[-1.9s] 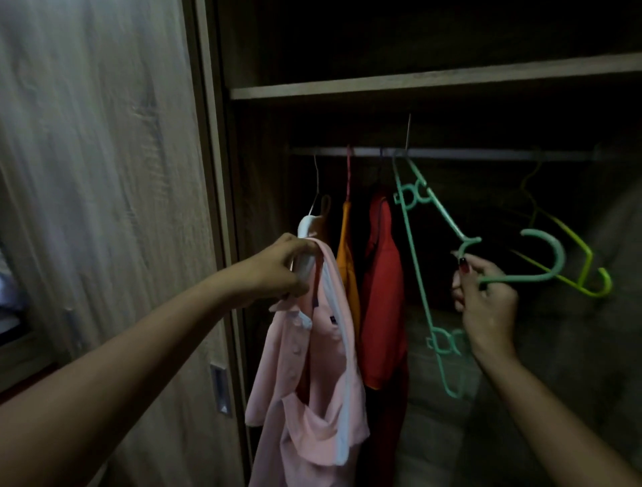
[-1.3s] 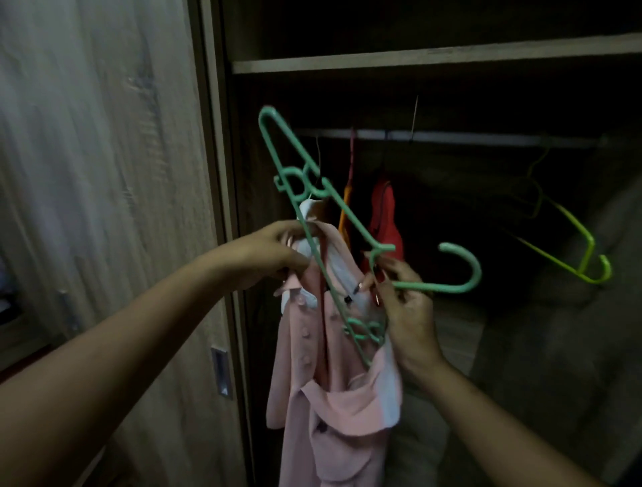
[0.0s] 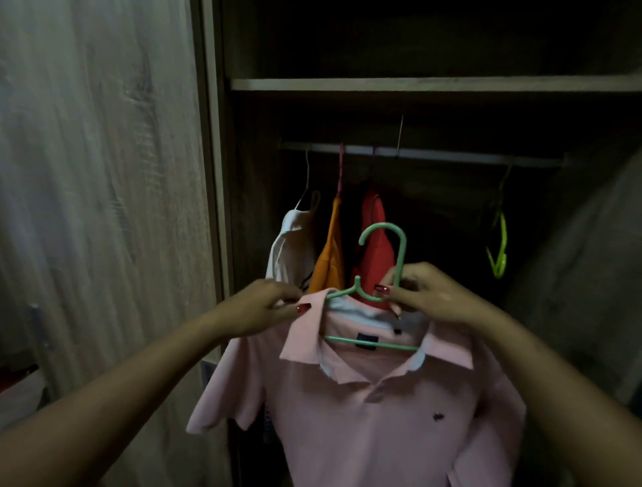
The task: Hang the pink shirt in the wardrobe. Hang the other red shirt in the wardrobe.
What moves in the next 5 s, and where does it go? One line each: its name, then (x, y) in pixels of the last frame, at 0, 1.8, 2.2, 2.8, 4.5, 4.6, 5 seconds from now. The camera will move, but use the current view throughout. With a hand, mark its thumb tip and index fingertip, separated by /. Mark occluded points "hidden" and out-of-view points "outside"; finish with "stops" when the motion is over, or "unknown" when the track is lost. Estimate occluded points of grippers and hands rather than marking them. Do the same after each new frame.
pink polo shirt: (366, 407) (423, 319) (449, 320) stops
mint green hanger: (369, 301) (440, 188) (449, 180) stops
plain red shirt: (374, 246) (353, 295) (344, 308) hidden hidden hidden hidden
left hand: (309, 307)/(308, 308) (320, 273)/(314, 279) (264, 273)/(260, 277) outside outside outside outside
right hand: (378, 294)/(381, 304) (434, 201)/(434, 204) (330, 212)/(324, 208) outside outside outside outside

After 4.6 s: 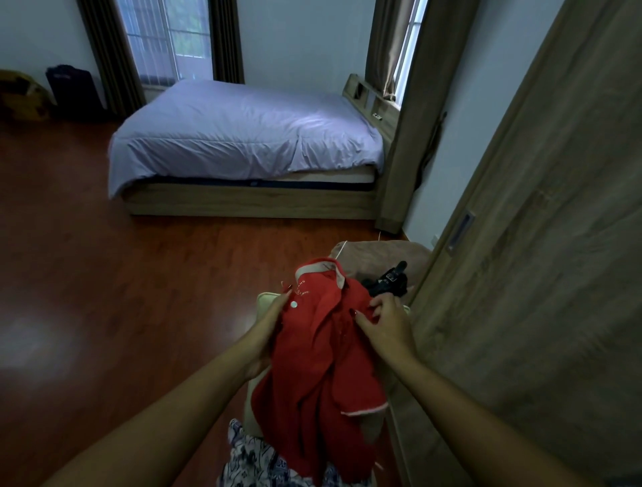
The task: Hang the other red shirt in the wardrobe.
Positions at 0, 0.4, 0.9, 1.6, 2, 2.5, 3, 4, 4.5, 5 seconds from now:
red polo shirt with white trim: (319, 372) (324, 366) (541, 460) hidden hidden hidden hidden hidden hidden hidden
left hand: (302, 296)/(312, 311) (308, 312)/(306, 306) (496, 364)/(506, 344) unknown
right hand: (353, 311)/(369, 305) (365, 285)/(366, 289) outside/(636, 281) unknown

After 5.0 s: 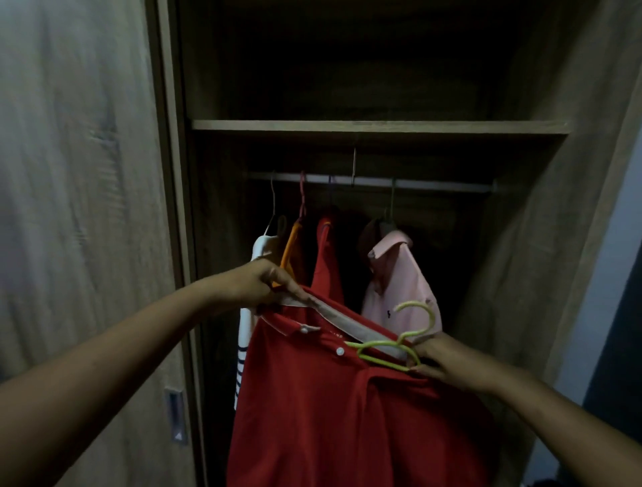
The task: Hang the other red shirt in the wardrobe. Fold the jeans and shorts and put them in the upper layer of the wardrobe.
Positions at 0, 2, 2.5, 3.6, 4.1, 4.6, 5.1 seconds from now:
pink polo shirt: (401, 291) (362, 338) (357, 337) (303, 421) hidden hidden hidden
red polo shirt with white trim: (346, 412) (491, 359) (430, 329) hidden hidden hidden hidden
lime green hanger: (386, 349) (464, 221) (441, 207) hidden hidden hidden hidden
left hand: (278, 299)/(307, 300) (342, 290)/(354, 281) (342, 292)/(363, 280) outside outside outside outside
right hand: (406, 365)/(414, 368) (497, 233)/(487, 243) (452, 231)/(447, 238) outside outside outside outside

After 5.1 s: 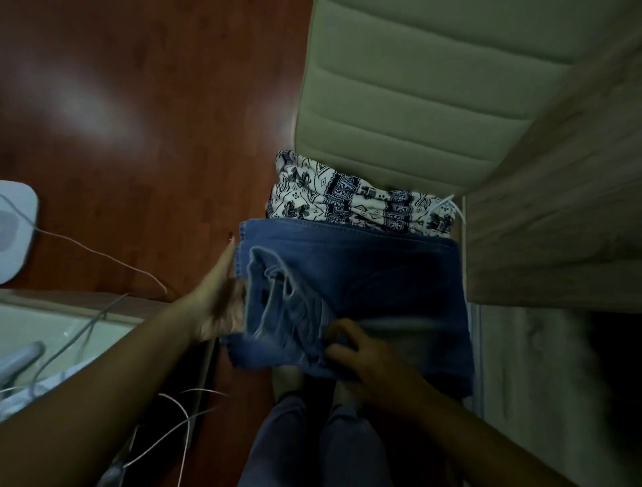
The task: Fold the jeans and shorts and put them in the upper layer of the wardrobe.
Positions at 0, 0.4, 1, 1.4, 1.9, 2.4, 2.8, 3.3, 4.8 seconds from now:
blue jeans: (351, 301) (346, 315) (345, 303) (352, 303) (395, 296) (324, 291) (316, 297) (333, 294) (348, 284)
black and white patterned shorts: (356, 201) (356, 201) (356, 201) (356, 201) (356, 201) (356, 201) (356, 201) (356, 201) outside
left hand: (253, 245)/(291, 288) (269, 326)/(273, 311) (246, 266)/(247, 256) (261, 269)/(261, 273) (278, 281)/(271, 268) (267, 261)/(278, 273) (284, 279)/(276, 268) (295, 267)/(295, 253) (304, 220)/(304, 212)
right hand: (333, 371)/(327, 358) (364, 302)/(359, 279) (446, 256)/(450, 240) (454, 275)/(460, 271) (505, 254)/(500, 249) (293, 288)/(285, 276) (356, 292)/(359, 278) (381, 293)/(398, 289) outside

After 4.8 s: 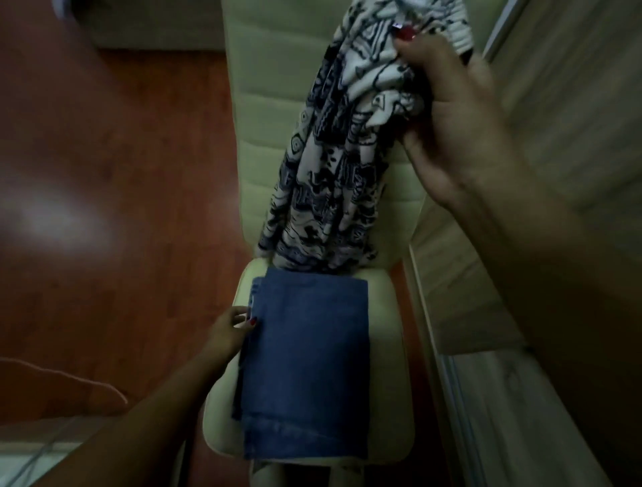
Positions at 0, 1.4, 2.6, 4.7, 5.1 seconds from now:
blue jeans: (306, 362) hidden hidden (304, 439) (304, 439)
black and white patterned shorts: (346, 141) hidden hidden (358, 324) (349, 353)

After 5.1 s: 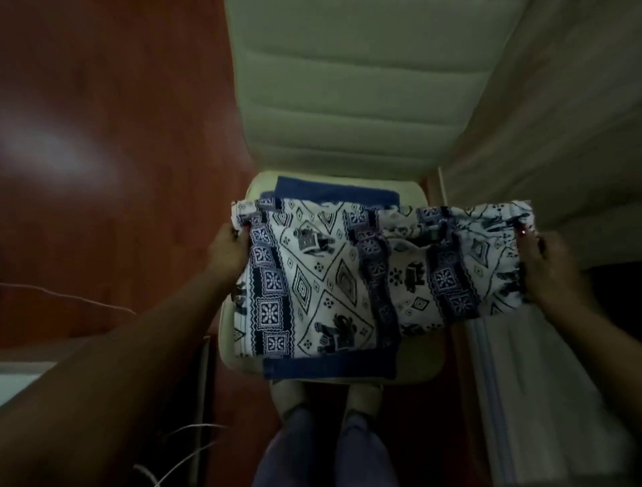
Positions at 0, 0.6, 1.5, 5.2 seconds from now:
black and white patterned shorts: (376, 276) (319, 275) (298, 282) hidden
left hand: (245, 224)/(243, 230) (244, 256)/(259, 241) (251, 262)/(237, 245) unknown
right hand: (521, 223)/(516, 243) (375, 230)/(394, 210) (338, 266)/(356, 268) unknown

